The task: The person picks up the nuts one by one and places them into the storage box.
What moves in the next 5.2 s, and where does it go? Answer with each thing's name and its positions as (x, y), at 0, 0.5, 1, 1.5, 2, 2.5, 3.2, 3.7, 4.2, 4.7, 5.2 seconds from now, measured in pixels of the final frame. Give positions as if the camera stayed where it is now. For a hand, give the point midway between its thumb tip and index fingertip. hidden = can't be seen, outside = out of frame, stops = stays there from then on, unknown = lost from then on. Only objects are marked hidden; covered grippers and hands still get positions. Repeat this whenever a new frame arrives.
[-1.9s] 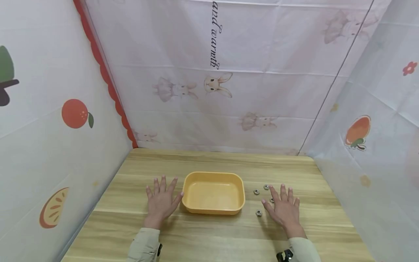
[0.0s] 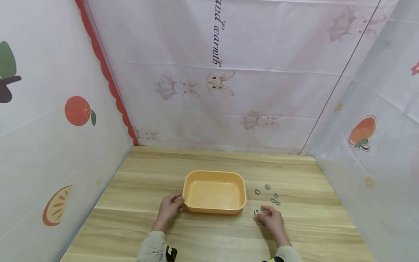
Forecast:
large silver hex nut: (257, 212) (257, 212) (263, 210) (260, 207) (257, 196) (247, 184) (233, 180) (226, 180) (225, 182) (223, 189) (222, 188)
right hand: (256, 211) (254, 212) (258, 211) (256, 207) (252, 196) (242, 185) (229, 181) (222, 183) (222, 185) (225, 187) (222, 185)

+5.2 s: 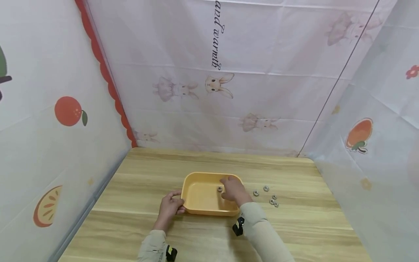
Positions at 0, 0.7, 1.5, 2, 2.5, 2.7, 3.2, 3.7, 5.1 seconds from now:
right hand: (219, 187) (227, 191) (244, 194) (252, 196) (259, 196) (260, 196) (256, 196) (253, 193) (252, 196)

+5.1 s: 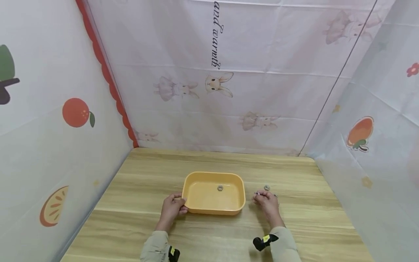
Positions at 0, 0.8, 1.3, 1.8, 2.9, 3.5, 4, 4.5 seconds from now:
large silver hex nut: (257, 194) (248, 185) (238, 185) (231, 185) (223, 192) stops
right hand: (252, 194) (243, 186) (234, 186) (228, 187) (221, 194) (222, 195) (219, 193) (227, 196)

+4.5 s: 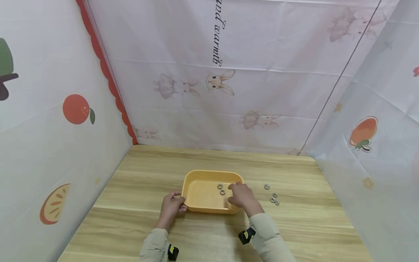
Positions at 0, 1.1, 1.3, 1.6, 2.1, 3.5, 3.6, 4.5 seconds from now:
right hand: (226, 194) (248, 196) (254, 198) (262, 202) (269, 200) (272, 203) (273, 204) (267, 204)

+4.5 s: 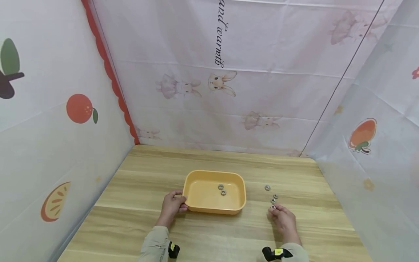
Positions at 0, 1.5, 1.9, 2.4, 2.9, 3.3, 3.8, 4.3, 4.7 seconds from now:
small silver hex nut: (273, 208) (239, 185) (234, 183) (227, 187) hidden hidden hidden hidden (234, 189)
right hand: (267, 206) (236, 183) (230, 183) (224, 186) (225, 190) (225, 190) (220, 188) (226, 191) (231, 191)

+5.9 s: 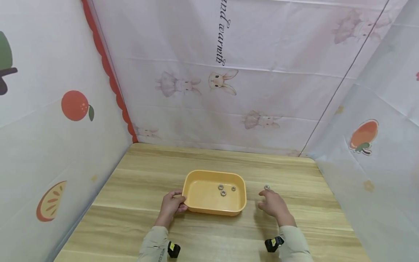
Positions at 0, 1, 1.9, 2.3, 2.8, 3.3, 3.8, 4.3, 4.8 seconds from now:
silver hex nut: (273, 201) (273, 201) (272, 200) (272, 205) (270, 204) (261, 201) (255, 196) (248, 192) (239, 191)
right hand: (257, 200) (272, 200) (268, 201) (267, 204) (265, 203) (257, 202) (250, 196) (242, 193) (236, 193)

